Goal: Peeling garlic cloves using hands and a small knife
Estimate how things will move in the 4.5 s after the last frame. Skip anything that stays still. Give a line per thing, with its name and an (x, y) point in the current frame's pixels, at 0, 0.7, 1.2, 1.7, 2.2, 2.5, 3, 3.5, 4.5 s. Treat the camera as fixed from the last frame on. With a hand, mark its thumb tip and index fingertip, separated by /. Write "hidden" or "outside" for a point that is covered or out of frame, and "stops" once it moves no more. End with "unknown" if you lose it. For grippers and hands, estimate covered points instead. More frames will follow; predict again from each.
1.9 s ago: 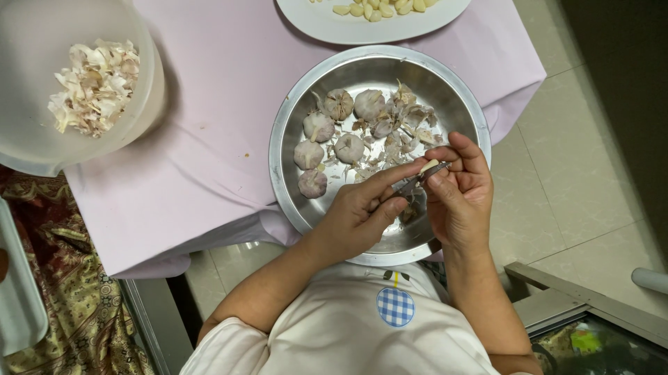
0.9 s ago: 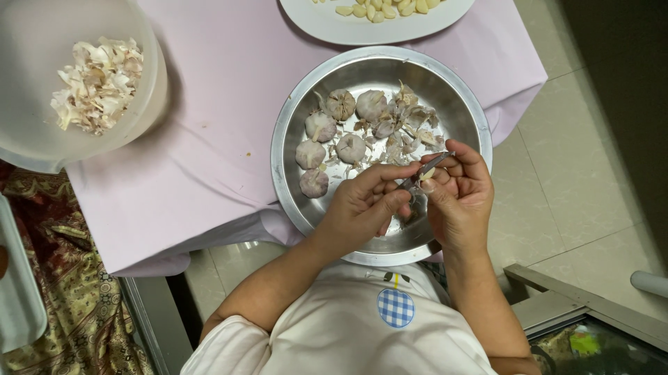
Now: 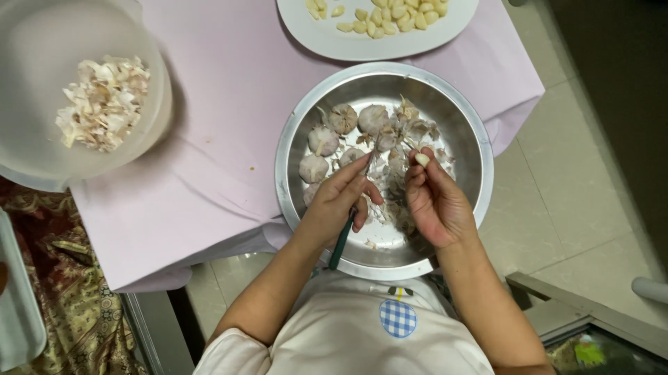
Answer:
small green-handled knife: (357, 198) (371, 182) (375, 187) (377, 188) (384, 193) (385, 193) (389, 189) (372, 192) (384, 194)
peeled garlic clove: (422, 159) (398, 154) (399, 159) (402, 164) (410, 167) (413, 167) (416, 167) (415, 169) (423, 175)
left hand: (360, 177)/(371, 155) (373, 188)/(382, 150) (376, 193)/(393, 156) (382, 195)/(397, 152) (385, 198)/(402, 158) (384, 201)/(402, 162) (381, 201)/(404, 166) (375, 189)/(394, 157) (385, 201)/(405, 165)
right hand: (430, 167)/(424, 149) (408, 169)/(406, 149) (406, 171)/(408, 150) (408, 174)/(411, 153) (409, 182)/(417, 152) (410, 179)/(421, 155) (411, 179)/(421, 159) (417, 178)/(422, 157) (424, 182)/(429, 159)

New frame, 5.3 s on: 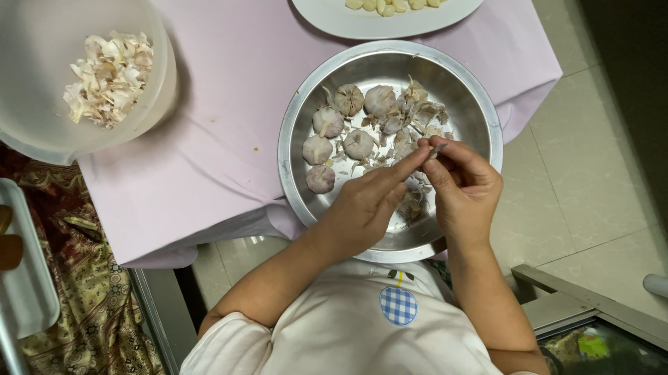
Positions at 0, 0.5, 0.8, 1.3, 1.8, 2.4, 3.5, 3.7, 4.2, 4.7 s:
small green-handled knife: (402, 179) (400, 178) (398, 180) (402, 180) (392, 173) (380, 169) (390, 176) (398, 181) (364, 169) (351, 177)
peeled garlic clove: (433, 152) (430, 151) (430, 152) (434, 149) (434, 146) (431, 144) (434, 148) (431, 146) (416, 4) hidden
left hand: (398, 180)/(425, 144) (402, 187)/(423, 145) (397, 185)/(422, 149) (400, 188)/(418, 142) (391, 176)/(415, 141) (384, 172)/(398, 134) (392, 183)/(403, 138) (401, 187)/(412, 141) (373, 163)/(366, 166) (366, 163)/(378, 148)
right hand: (424, 161)/(437, 139) (432, 163)/(440, 144) (426, 160)/(438, 139) (436, 156)/(445, 135) (437, 156)/(448, 138) (446, 154)/(444, 137) (432, 158)/(467, 124) (430, 160)/(469, 125) (416, 11)/outside outside

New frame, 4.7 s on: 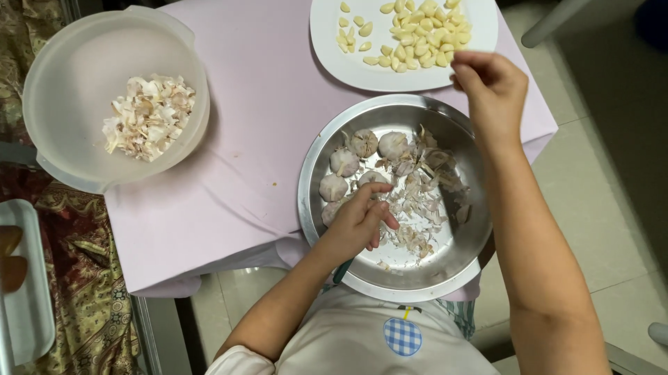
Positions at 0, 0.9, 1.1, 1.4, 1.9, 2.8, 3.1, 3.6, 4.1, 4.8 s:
small green-handled knife: (367, 217) (344, 205) (348, 207) (348, 207) (351, 204) (351, 205) (351, 203) (350, 203) (347, 201) (339, 199)
large handful of garlic skins: (420, 192) (408, 207) (415, 201) (415, 209) (416, 217) (394, 252) stops
left hand: (383, 204)/(393, 191) (354, 192)/(350, 167) (357, 192)/(353, 167) (357, 192)/(354, 166) (358, 194)/(355, 167) (358, 195)/(356, 168) (358, 195)/(356, 167) (358, 194)/(356, 166) (351, 190)/(349, 163) (343, 184)/(338, 158)
right hand: (458, 65)/(457, 55) (434, 186)/(427, 184) (394, 223)/(391, 197) (407, 256)/(393, 243) (418, 221)/(408, 188) (426, 189)/(423, 177) (391, 173)/(410, 144) (391, 236)/(383, 219) (388, 197)/(387, 184) (355, 230)/(353, 212)

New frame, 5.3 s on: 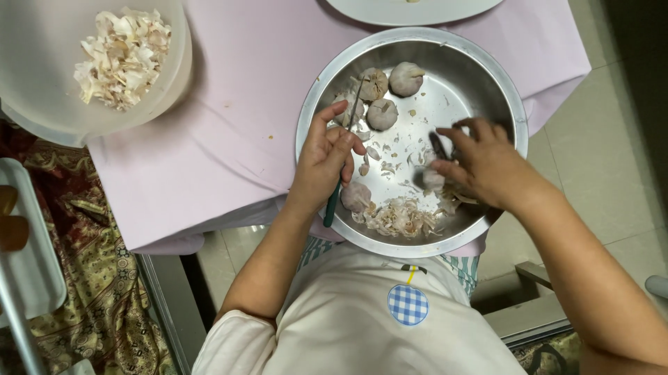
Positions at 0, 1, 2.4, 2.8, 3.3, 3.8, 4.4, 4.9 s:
small green-handled knife: (345, 149) (347, 150) (104, 161) (158, 160) (151, 165) (255, 170) (353, 191) (374, 150)
translucent plastic bowl: (92, 46) (92, 46) (78, 39) (195, 33) (227, 46) stops
large handful of garlic skins: (410, 208) (408, 224) (460, 119) (418, 18) (247, 64) stops
small bunch of garlic skin scraps: hidden hidden (388, 211) (388, 211) (388, 211) (388, 211) (415, 210) (403, 219)
purplish garlic bulb: (356, 196) (356, 196) (356, 196) (356, 196) (356, 196) (356, 196) (356, 196) (359, 179)
left hand: (348, 134)/(344, 103) (351, 137)/(346, 104) (68, 124)/(54, 106) (139, 116)/(100, 85) (144, 129)/(101, 118) (286, 158)/(263, 125) (374, 199)/(376, 147) (373, 165)/(391, 122)
right hand: (434, 166)/(441, 133) (392, 247)/(398, 230) (443, 83)/(444, 100) outside (209, 35)/(216, 45) (347, 145)/(346, 137) (419, 185)/(411, 185) (409, 217)/(405, 204)

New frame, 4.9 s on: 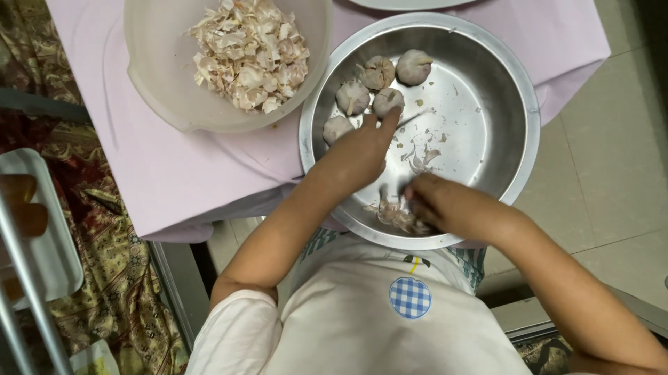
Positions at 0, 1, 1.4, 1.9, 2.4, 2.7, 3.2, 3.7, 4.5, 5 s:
small green-handled knife: (378, 141) (335, 147) (347, 141) (376, 172) (365, 162) (360, 156) (352, 150) (354, 154) (348, 138) (439, 96)
small bunch of garlic skin scraps: (405, 211) (380, 210) (439, 208) (427, 213) (403, 149) (384, 146) (237, 5) hidden hidden hidden
brownish garlic bulb: (377, 72) (377, 72) (377, 72) (377, 72) (377, 72) (377, 72) (377, 72) (377, 72) (404, 72) (457, 101)
purplish garlic bulb: (364, 173) (369, 130) stops
left hand: (376, 156)/(395, 112) (357, 139)/(355, 109) (359, 146)/(368, 112) (388, 170)/(399, 152) (376, 155)/(391, 117) (371, 153)/(378, 106) (366, 145)/(360, 96) (367, 144)/(362, 102) (365, 126)/(354, 86) (451, 121)/(450, 91)
right hand: (413, 210)/(409, 196) (372, 217)/(374, 214) (441, 218)/(441, 213) (419, 218)/(443, 222) (411, 132)/(414, 154) (391, 127)/(394, 144) outside/(244, 3) (360, 23)/(348, 16) (400, 88)/(400, 47) (462, 121)/(476, 78)

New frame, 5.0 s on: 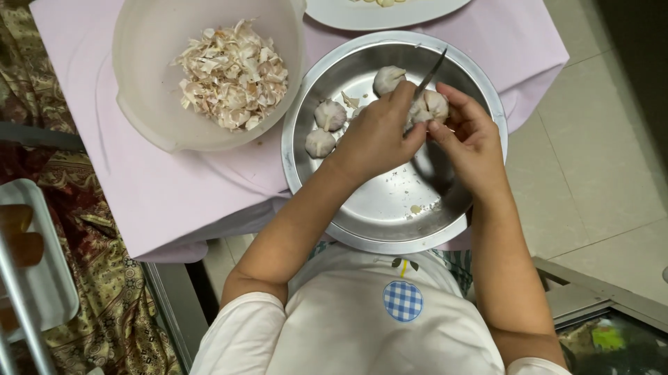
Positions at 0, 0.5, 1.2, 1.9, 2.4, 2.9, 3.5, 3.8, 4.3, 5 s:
small green-handled knife: (408, 104) (407, 111) (420, 116) (407, 115) (405, 124) (404, 120) (397, 114) (399, 118) (396, 119) (407, 136)
brownish garlic bulb: (429, 108) (431, 117) (437, 118) (441, 116) (438, 115) (441, 117) (447, 112) (444, 112) (446, 121) (443, 129)
left hand: (421, 127)/(417, 99) (415, 117)/(415, 110) (424, 117)/(434, 114) (434, 114)/(434, 111) (418, 121)/(431, 115) (418, 116)/(431, 112) (415, 102)/(430, 99) (437, 123)/(436, 108) (423, 125)/(430, 124) (441, 135)/(432, 140)
right hand: (433, 126)/(442, 86) (431, 123)/(438, 94) (440, 114)/(438, 89) (449, 108)/(444, 84) (451, 104)/(441, 92) (460, 105)/(442, 91) (473, 102)/(449, 87) (465, 107)/(450, 88) (469, 109)/(446, 94) (471, 107)/(438, 109)

